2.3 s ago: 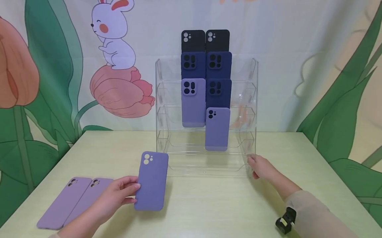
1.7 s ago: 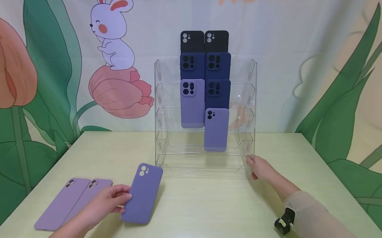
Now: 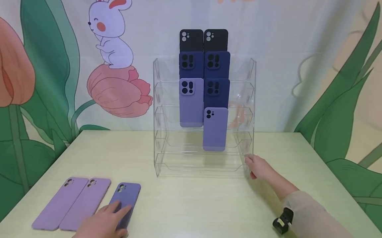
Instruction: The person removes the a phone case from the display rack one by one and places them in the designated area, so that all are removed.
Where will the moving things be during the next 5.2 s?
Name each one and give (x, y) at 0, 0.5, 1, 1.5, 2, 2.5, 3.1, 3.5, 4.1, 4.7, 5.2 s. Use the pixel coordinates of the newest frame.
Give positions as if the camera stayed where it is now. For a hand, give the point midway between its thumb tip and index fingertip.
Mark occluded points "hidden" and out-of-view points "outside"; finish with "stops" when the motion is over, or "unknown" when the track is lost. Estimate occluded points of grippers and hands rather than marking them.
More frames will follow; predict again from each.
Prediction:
purple phone case with small camera cutout: (121, 210) (117, 205) (114, 204) (111, 201) stops
purple phone case with small camera cutout: (215, 129) (215, 129) (215, 129) (215, 129) (215, 129) (215, 129) (215, 129) (215, 129) (215, 128) (209, 129) (204, 140)
left hand: (134, 213) (133, 211) (128, 213) (156, 179) (183, 156) (195, 140) (201, 132) (203, 130) (204, 130) (199, 130) (196, 140)

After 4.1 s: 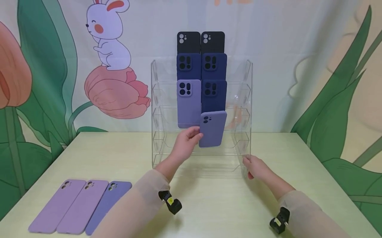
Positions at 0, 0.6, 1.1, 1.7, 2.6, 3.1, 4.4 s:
purple phone case with small camera cutout: (213, 129) (207, 130) (202, 141) (193, 160) (161, 194) (149, 204) (146, 213)
left hand: (202, 130) (197, 131) (193, 141) (184, 158) (157, 185) (147, 193) (149, 211)

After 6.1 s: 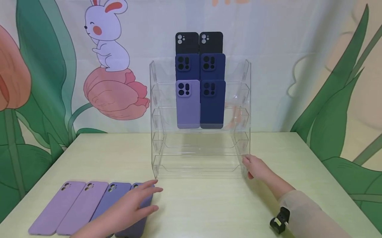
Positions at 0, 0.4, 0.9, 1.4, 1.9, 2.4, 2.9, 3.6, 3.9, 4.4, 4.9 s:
purple phone case with large camera cutout: (188, 104) (188, 104) (188, 104) (188, 104) (188, 103) (189, 104) (188, 105) (188, 125) (187, 135) (184, 149) (181, 164)
left hand: (164, 192) (172, 164) (178, 136) (176, 110) (180, 106) (181, 107) (181, 109) (181, 125) (179, 134) (177, 147) (173, 160)

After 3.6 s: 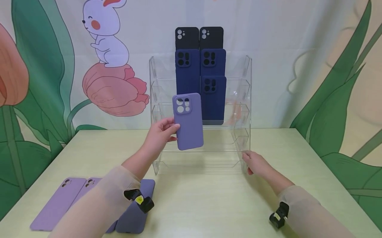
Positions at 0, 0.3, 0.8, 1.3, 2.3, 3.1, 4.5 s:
purple phone case with large camera cutout: (189, 122) (188, 132) (185, 145) (181, 160) (173, 189) (166, 209) (162, 208)
left hand: (181, 122) (179, 131) (177, 144) (174, 157) (168, 181) (169, 194) (174, 198)

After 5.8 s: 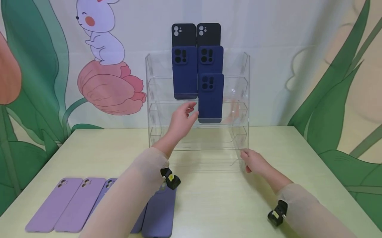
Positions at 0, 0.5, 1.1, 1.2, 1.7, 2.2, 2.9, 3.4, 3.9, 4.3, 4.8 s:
navy blue phone case: (211, 99) (211, 99) (211, 99) (211, 99) (211, 99) (211, 99) (209, 99) (210, 94) (215, 112) (215, 124) (212, 141)
left hand: (197, 108) (195, 109) (152, 136) (151, 142) (157, 156) (157, 157) (158, 147) stops
right hand: (237, 148) (237, 148) (234, 150) (234, 151) (240, 121) (220, 104) (216, 104) (215, 102) (219, 117) (220, 127) (218, 143)

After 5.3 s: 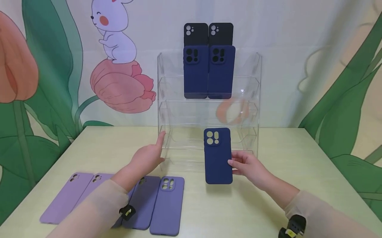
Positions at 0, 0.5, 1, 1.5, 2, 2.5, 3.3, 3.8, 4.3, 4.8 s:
navy blue phone case: (218, 156) (214, 179) (208, 197) (206, 204) (201, 204) (197, 206) stops
right hand: (225, 155) (221, 175) (214, 189) (212, 187) (208, 185) (203, 186) (211, 154) (225, 100) (231, 81) (229, 83)

